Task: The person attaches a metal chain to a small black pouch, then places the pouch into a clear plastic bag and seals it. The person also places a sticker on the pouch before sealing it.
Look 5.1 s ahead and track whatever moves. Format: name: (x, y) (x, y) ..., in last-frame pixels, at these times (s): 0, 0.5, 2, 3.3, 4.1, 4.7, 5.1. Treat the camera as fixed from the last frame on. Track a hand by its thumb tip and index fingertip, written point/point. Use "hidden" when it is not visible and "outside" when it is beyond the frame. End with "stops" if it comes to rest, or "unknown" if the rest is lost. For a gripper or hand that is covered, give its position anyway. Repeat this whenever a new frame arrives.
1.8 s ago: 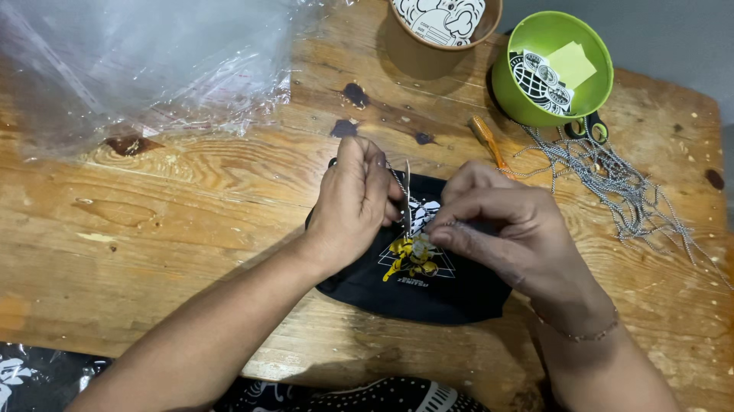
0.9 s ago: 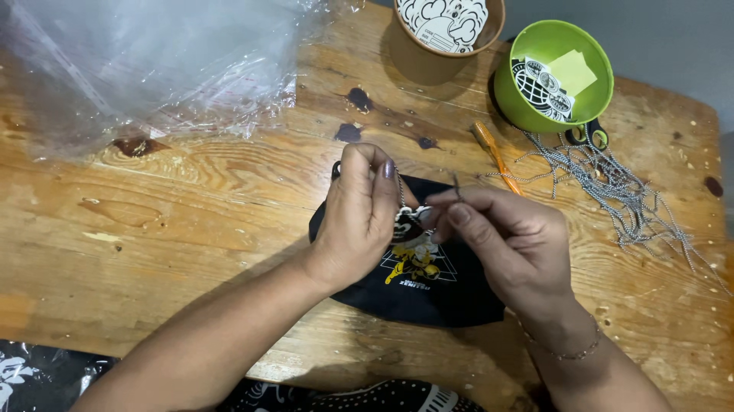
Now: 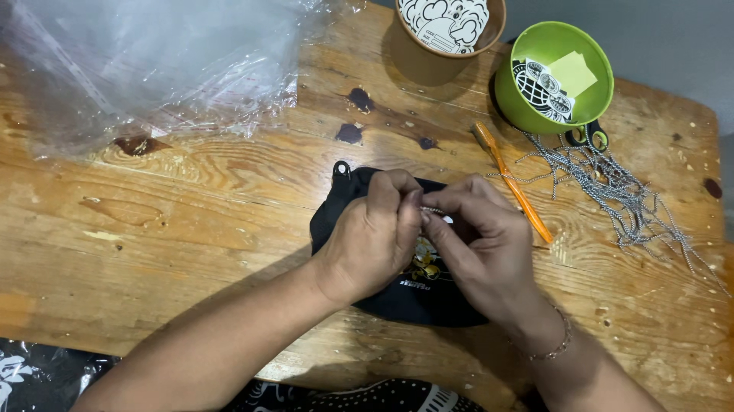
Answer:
skull and crossbones tag: (451, 266) (495, 304) (435, 271) stops
short metal ball chain: (432, 211) (470, 249) (404, 202) stops
left hand: (417, 201)/(407, 185) (446, 261)/(450, 234) (371, 189)/(366, 177) (355, 185)/(365, 173) (354, 198)/(345, 186) (354, 193)/(344, 181) (343, 187)/(339, 185)
right hand: (422, 214)/(419, 204) (457, 262)/(458, 267) (410, 208)/(406, 208) stops

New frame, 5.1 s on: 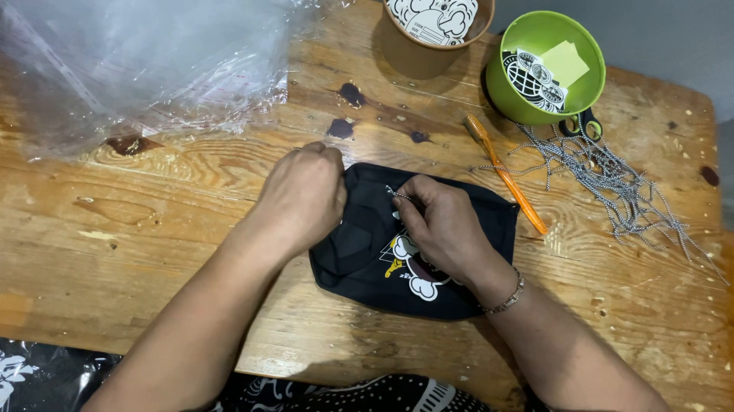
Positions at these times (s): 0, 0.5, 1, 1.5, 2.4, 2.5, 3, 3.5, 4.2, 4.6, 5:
black pouch with yellow print: (406, 241) (403, 243) (396, 253) (385, 268) (394, 262) (393, 262) (394, 260) (395, 259) (404, 262) (416, 269) (413, 270)
skull and crossbones tag: (425, 264) (417, 273) (408, 310) (410, 312) (414, 315) (413, 315) (413, 315) (414, 311) (421, 280) (429, 251) (424, 254)
short metal ball chain: (397, 195) (384, 203) (339, 257) (330, 280) (343, 263) (342, 264) (341, 263) (344, 258) (387, 215) (409, 180) (408, 185)
left hand: (335, 183)/(332, 181) (328, 190)/(328, 187) (324, 206)/(316, 192) (356, 175)/(351, 179) (337, 191)/(340, 183) (339, 188)/(344, 180) (346, 177)/(349, 169) (350, 188)/(346, 173) (368, 170)/(369, 151) (383, 178)/(388, 161) (386, 181)/(393, 163)
right hand: (401, 200)/(396, 200) (390, 207)/(389, 205) (353, 253)/(359, 260) (341, 276)/(346, 281) (354, 262)/(359, 269) (354, 262)/(360, 271) (353, 261)/(358, 272) (355, 258)/(361, 267) (379, 233)/(375, 226) (399, 188)/(398, 191) (394, 191)/(394, 185)

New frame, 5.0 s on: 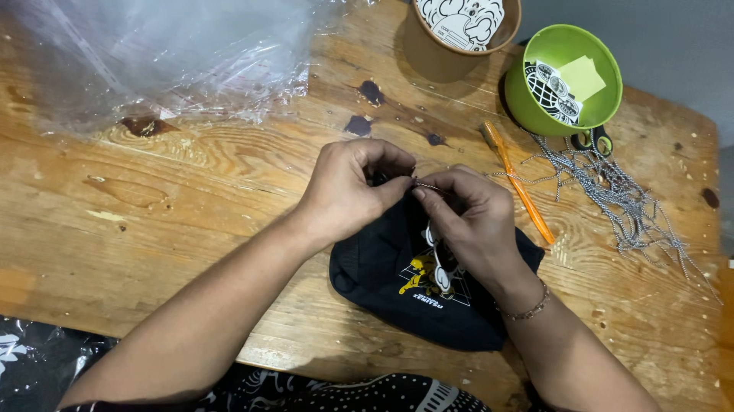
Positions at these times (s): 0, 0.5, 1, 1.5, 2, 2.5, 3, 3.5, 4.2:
black pouch with yellow print: (427, 271) (433, 274) (437, 276) (438, 279) (439, 280) (438, 280) (439, 281) (437, 281) (435, 286)
skull and crossbones tag: (439, 256) (452, 262) (455, 259) (454, 261) (454, 262) (450, 261) (444, 250) (441, 253) (439, 263)
short metal ball chain: (428, 187) (434, 188) (441, 190) (442, 193) (440, 192) (438, 195) (440, 186) (431, 184) (439, 194)
left hand: (405, 181)/(413, 163) (413, 187)/(422, 177) (415, 192)/(423, 182) (419, 191)/(427, 184) (424, 201)/(428, 187) (414, 190)/(417, 180) (416, 192)/(421, 181) (412, 189)/(417, 171) (415, 198)/(415, 173)
right hand: (413, 191)/(414, 186) (424, 191)/(423, 185) (432, 196)/(432, 194) (432, 197)/(430, 192) (435, 195)/(433, 191) (427, 198)/(422, 193) (426, 192)/(425, 186) (418, 189)/(422, 184) (413, 200)/(422, 187)

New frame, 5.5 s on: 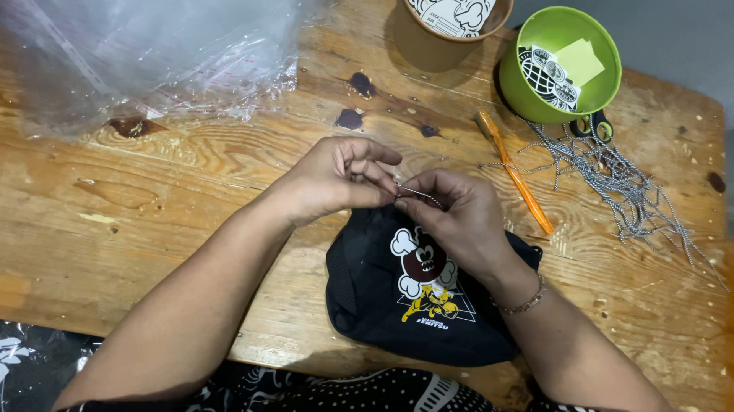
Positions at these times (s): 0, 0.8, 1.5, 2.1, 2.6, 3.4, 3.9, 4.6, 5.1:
skull and crossbones tag: (423, 261) (422, 259) (419, 257) (396, 240) (398, 242) (390, 248) stops
short metal ball chain: (419, 193) (410, 193) (404, 193) (395, 183) (396, 186) (401, 196) (408, 192) (395, 203) (397, 202)
left hand: (393, 201)/(401, 162) (391, 199)/(399, 160) (387, 182)/(395, 156) (394, 165)/(402, 144) (384, 155)/(397, 138) (408, 182)/(415, 161) (404, 195)/(409, 183) (392, 226)/(394, 192) (394, 212)/(412, 195)
right hand: (401, 201)/(401, 184) (399, 201)/(400, 194) (394, 199)/(397, 191) (414, 196)/(404, 189) (419, 200)/(404, 186) (403, 193)/(401, 186) (402, 192)/(402, 187) (397, 209)/(405, 200) (401, 197)/(396, 198)

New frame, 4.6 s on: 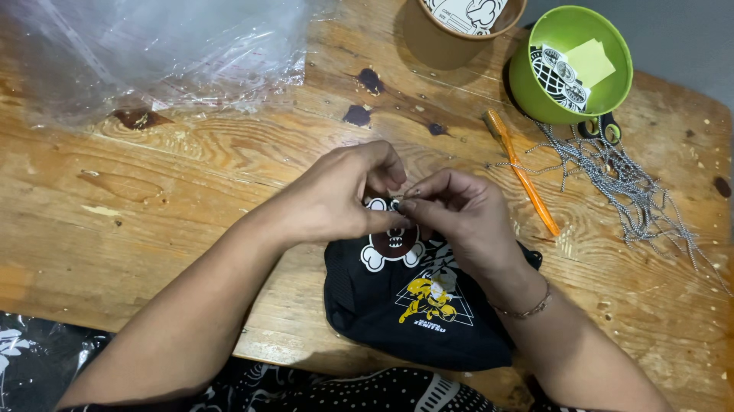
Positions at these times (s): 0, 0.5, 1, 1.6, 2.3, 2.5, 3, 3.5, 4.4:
left hand: (399, 223)/(401, 189) (401, 209)/(419, 192) (401, 196)/(412, 195) (390, 182)/(400, 171) (389, 191)/(393, 186) (392, 189)/(395, 186) (397, 191)/(394, 187) (401, 179)/(414, 173) (406, 202)/(395, 204)
right hand: (404, 207)/(412, 197) (409, 194)/(403, 195) (412, 190)/(401, 194) (410, 192)/(406, 193) (405, 213)/(406, 204) (408, 204)/(408, 198) (415, 200)/(420, 196) (407, 195)/(415, 185) (413, 195)/(415, 193)

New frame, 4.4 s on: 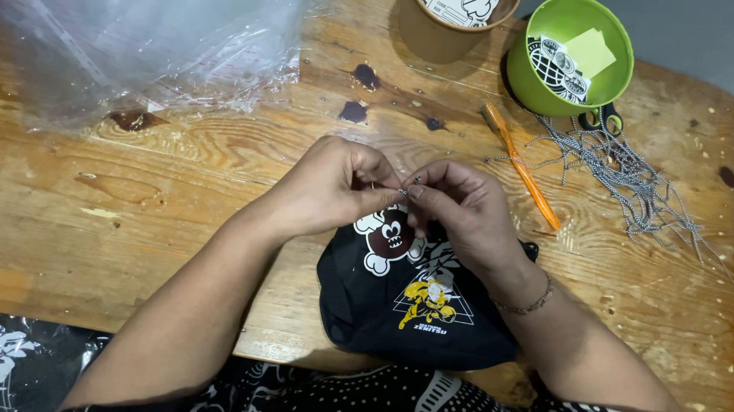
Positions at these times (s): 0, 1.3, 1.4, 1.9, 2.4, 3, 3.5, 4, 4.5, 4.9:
short metal ball chain: (404, 191) (392, 208) (393, 208) (393, 207) (393, 204) (391, 184) (388, 177) (397, 180) (392, 195) (393, 194)
left hand: (402, 199)/(391, 201) (407, 190)/(417, 195) (403, 192)/(413, 191) (406, 190)/(411, 189) (404, 187)/(403, 192) (388, 153)/(391, 167) (382, 146)/(386, 159) (395, 193)/(396, 172) (392, 199)/(401, 183) (384, 212)/(396, 189)
right hand: (409, 191)/(411, 189) (414, 190)/(401, 195) (415, 188)/(402, 193) (418, 188)/(404, 193) (417, 187)/(402, 193) (401, 205)/(398, 206) (387, 217)/(384, 218) (403, 193)/(397, 188) (397, 198)/(397, 198) (406, 191)/(407, 195)

